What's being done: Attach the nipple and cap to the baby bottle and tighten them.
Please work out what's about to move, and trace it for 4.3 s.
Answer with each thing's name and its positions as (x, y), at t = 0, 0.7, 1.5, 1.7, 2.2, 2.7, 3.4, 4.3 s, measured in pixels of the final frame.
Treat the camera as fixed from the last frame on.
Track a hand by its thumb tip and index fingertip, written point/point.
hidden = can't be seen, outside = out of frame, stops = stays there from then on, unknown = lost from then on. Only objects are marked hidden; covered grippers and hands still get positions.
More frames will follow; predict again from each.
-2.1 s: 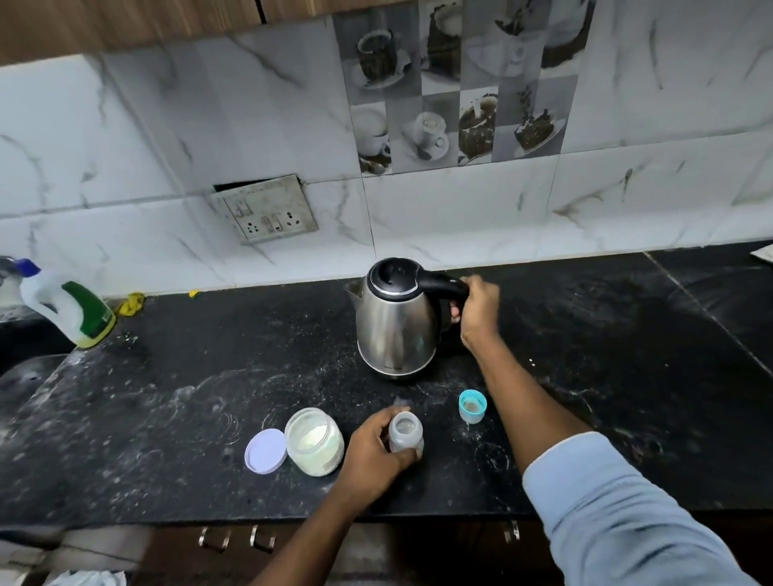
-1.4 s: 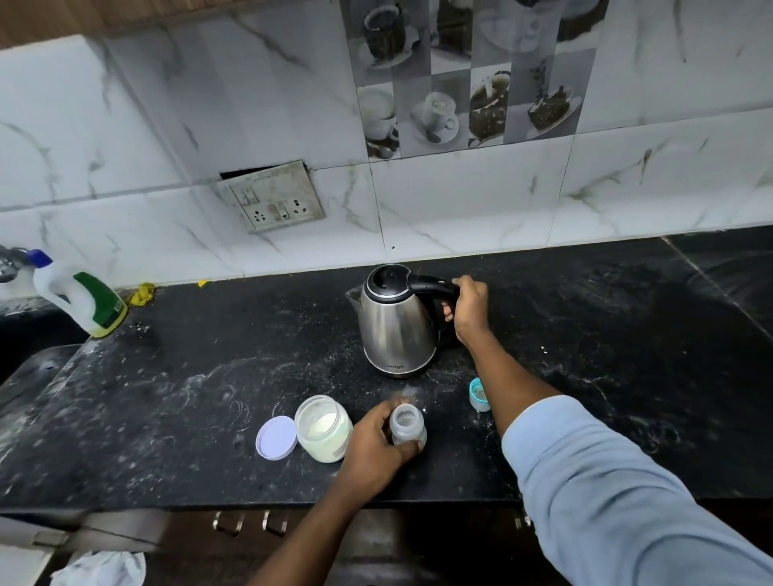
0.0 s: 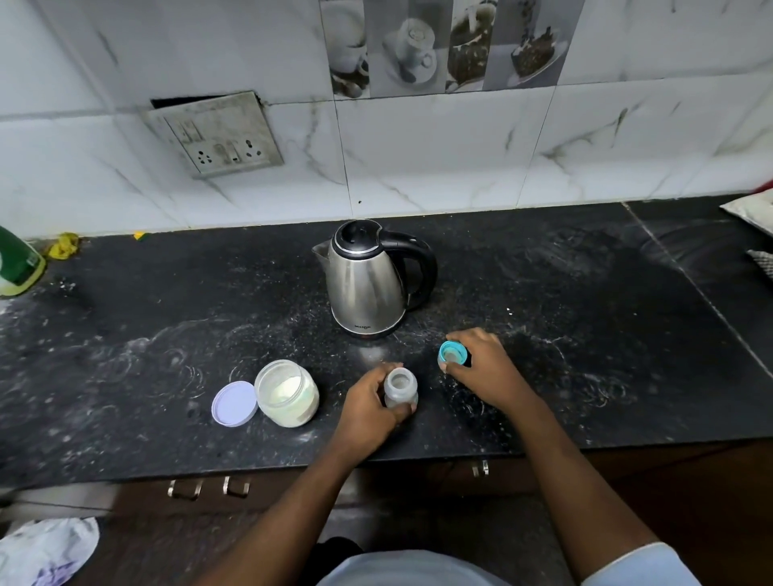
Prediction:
translucent baby bottle: (401, 390) (397, 400) (397, 400) (397, 400) (387, 405) stops
nipple with blue screw ring: (453, 353) (448, 335) (450, 352) (428, 367) (396, 382) stops
clear plastic bottle cap: (448, 366) (433, 347) (345, 359) (346, 389) (366, 397) stops
left hand: (411, 410)/(407, 371) (446, 364)/(428, 315) (365, 369)/(353, 348) (375, 401)/(355, 375) (401, 403)/(376, 389) stops
right hand: (445, 365)/(448, 336) (442, 345)/(443, 317) (449, 350)/(457, 328) (421, 387)/(427, 352) (415, 388)/(386, 365) (397, 395)/(394, 366) (406, 394)/(387, 363) (392, 407)/(397, 340)

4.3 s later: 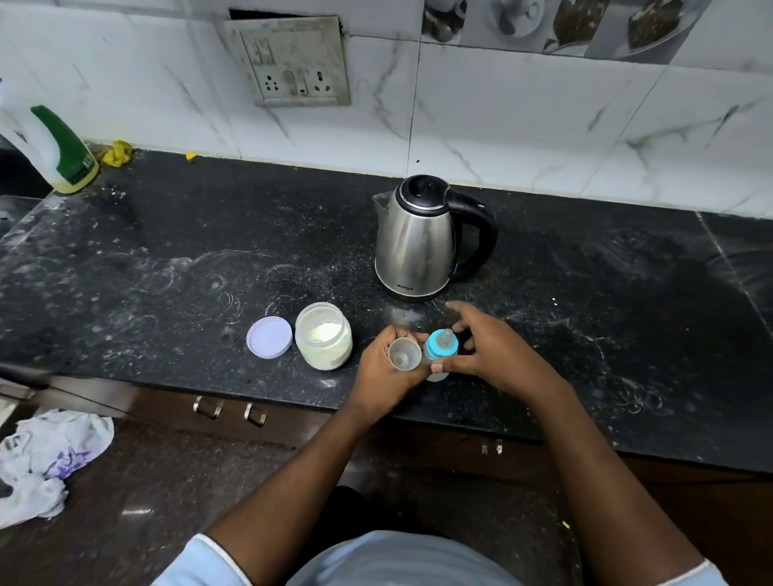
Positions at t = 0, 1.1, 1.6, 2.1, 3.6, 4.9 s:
translucent baby bottle: (437, 367) (449, 365) (452, 362) (517, 305) (583, 280) (513, 332)
nipple with blue screw ring: (442, 343) (444, 343) (444, 337) (485, 258) (533, 203) (511, 258)
clear plastic bottle cap: (405, 354) (487, 357) (488, 359) hidden hidden (516, 369)
left hand: (435, 368)/(414, 348) (457, 365)/(447, 297) (455, 363)/(458, 299) (502, 295)/(489, 191) (563, 231)/(525, 171) (515, 328)/(527, 307)
right hand: (432, 370)/(445, 306) (475, 369)/(492, 338) (464, 373)/(480, 339) (460, 322)/(491, 279) (519, 274)/(514, 239) (480, 283)/(466, 249)

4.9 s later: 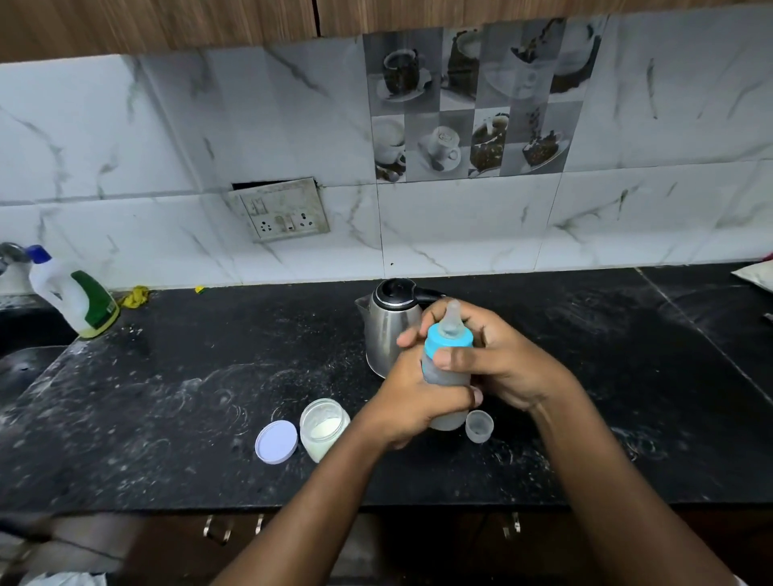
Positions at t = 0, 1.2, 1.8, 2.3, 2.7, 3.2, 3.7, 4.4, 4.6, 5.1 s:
translucent baby bottle: (447, 389) (447, 406) (445, 376) (414, 392) (420, 397) (428, 392) (434, 388) (441, 385) (436, 379) (440, 378)
nipple with blue screw ring: (449, 337) (454, 348) (449, 336) (413, 362) (420, 365) (432, 365) (437, 368) (444, 366) stops
clear plastic bottle cap: (479, 426) (479, 426) (479, 426) (476, 427) (471, 362) (460, 332) (443, 350) (450, 338) stops
left hand: (473, 391)/(475, 372) (476, 424)/(477, 404) (478, 379)/(472, 334) (448, 391)/(424, 378) (451, 399)/(432, 381) (453, 403)/(443, 377) (458, 402)/(448, 377) (463, 399)/(454, 377) (457, 390)/(449, 376) (461, 391)/(455, 373)
right hand: (429, 359)/(418, 336) (431, 386)/(416, 371) (414, 350)/(412, 346) (461, 455)/(462, 393) (461, 387)/(462, 343) (474, 351)/(440, 311) (459, 362)/(417, 335) (425, 345)/(471, 351) (415, 342)/(471, 348) (413, 334)/(465, 342)

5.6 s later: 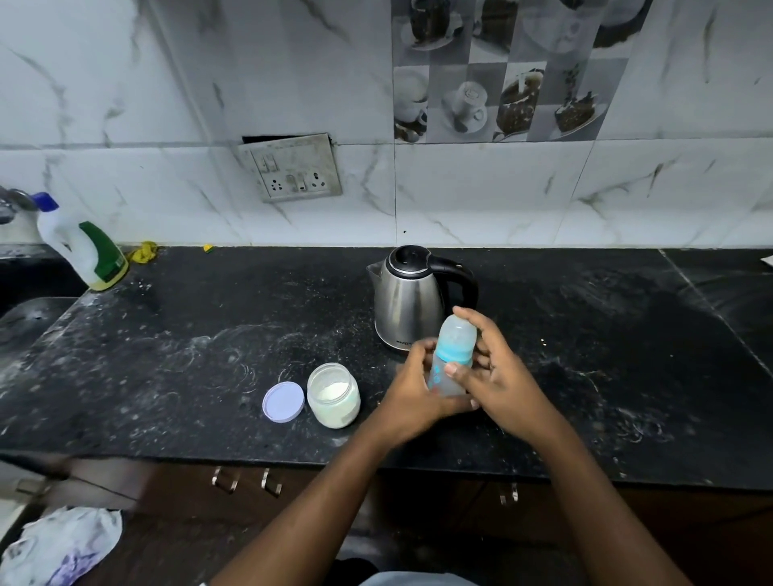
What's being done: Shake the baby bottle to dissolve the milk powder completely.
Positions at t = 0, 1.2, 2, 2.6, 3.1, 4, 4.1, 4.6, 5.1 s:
translucent baby bottle: (448, 377) (448, 364) (475, 346) (456, 380) (466, 371) (456, 364) (456, 365) (457, 356) (451, 364)
nipple with blue screw ring: (454, 353) (464, 325) (502, 306) (468, 336) (482, 328) (482, 325) (483, 327) (494, 324) (485, 327)
clear plastic bottle cap: (458, 332) (479, 309) (515, 292) (475, 317) (491, 309) (495, 311) (496, 312) (509, 314) (500, 314)
left hand: (475, 404)/(445, 347) (434, 433)/(407, 390) stops
right hand: (450, 369)/(455, 309) (448, 361)/(481, 288) (477, 346)/(506, 285) (461, 364)/(484, 295) (468, 363)/(492, 298) (464, 353)/(497, 299) (464, 354)/(498, 301) (469, 348)/(511, 303) (466, 348)/(506, 303)

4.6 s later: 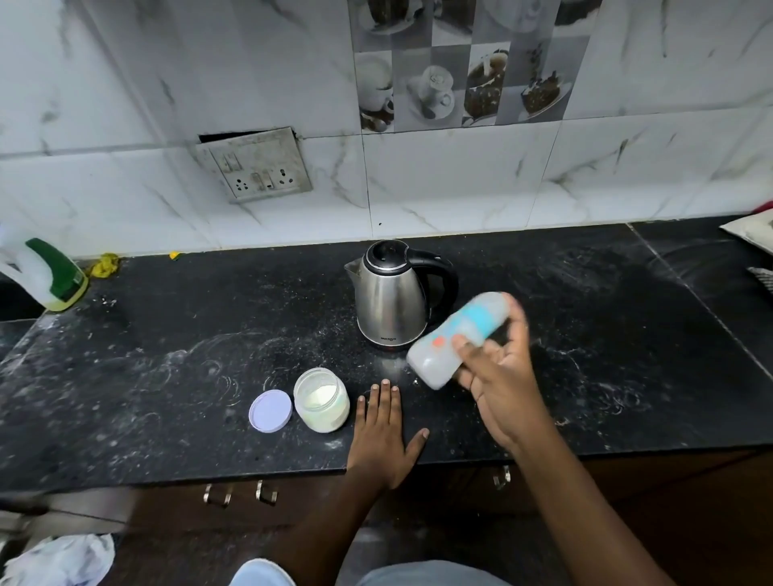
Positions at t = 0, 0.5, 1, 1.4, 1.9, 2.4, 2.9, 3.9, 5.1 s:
translucent baby bottle: (443, 354) (438, 362) (453, 369) (443, 374) (440, 371) (442, 348) (449, 337) (454, 348) (452, 377)
nipple with blue screw ring: (477, 319) (469, 322) (475, 327) (466, 333) (465, 330) (474, 316) (489, 316) (494, 321) (467, 330)
clear plastic bottle cap: (492, 306) (482, 306) (485, 310) (475, 317) (475, 315) (488, 303) (505, 308) (512, 310) (473, 309)
right hand: (454, 345)/(492, 295) (452, 345)/(488, 297) (465, 344)/(498, 298) (454, 349)/(484, 306) (449, 352)/(481, 303) (454, 336)/(486, 297) (460, 329)/(493, 295) (470, 336)/(504, 299) (455, 356)/(480, 292)

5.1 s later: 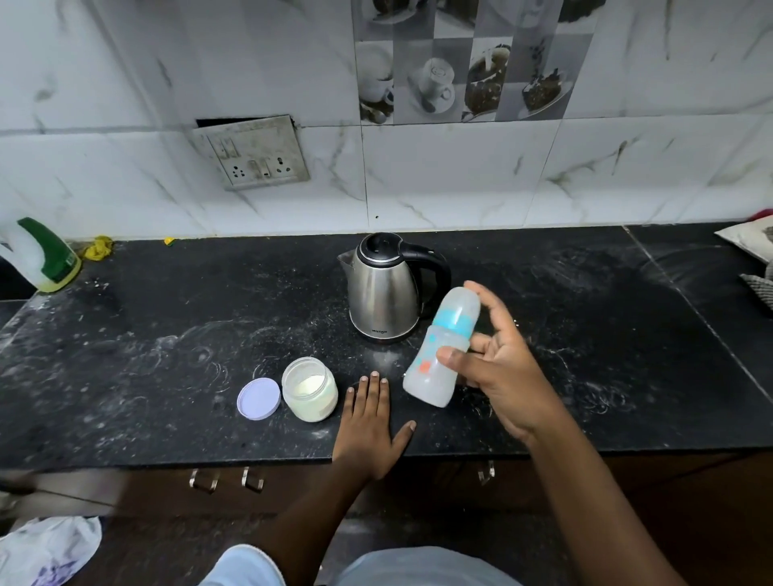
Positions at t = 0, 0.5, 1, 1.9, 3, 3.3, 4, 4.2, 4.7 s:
translucent baby bottle: (437, 369) (438, 353) (461, 334) (450, 347) (451, 361) (446, 370) (453, 360) stops
nipple with blue screw ring: (454, 323) (468, 316) (500, 308) (485, 322) (483, 332) (469, 332) (479, 324) (473, 324) (472, 324)
clear plastic bottle cap: (461, 302) (483, 300) (517, 296) (500, 311) (498, 319) (480, 316) (493, 308) (485, 305) (486, 305)
right hand: (441, 348)/(469, 286) (445, 341)/(486, 292) (470, 328)/(513, 287) (456, 340)/(486, 304) (457, 345)/(496, 306) (446, 361)/(483, 300) (458, 349)/(495, 296) stops

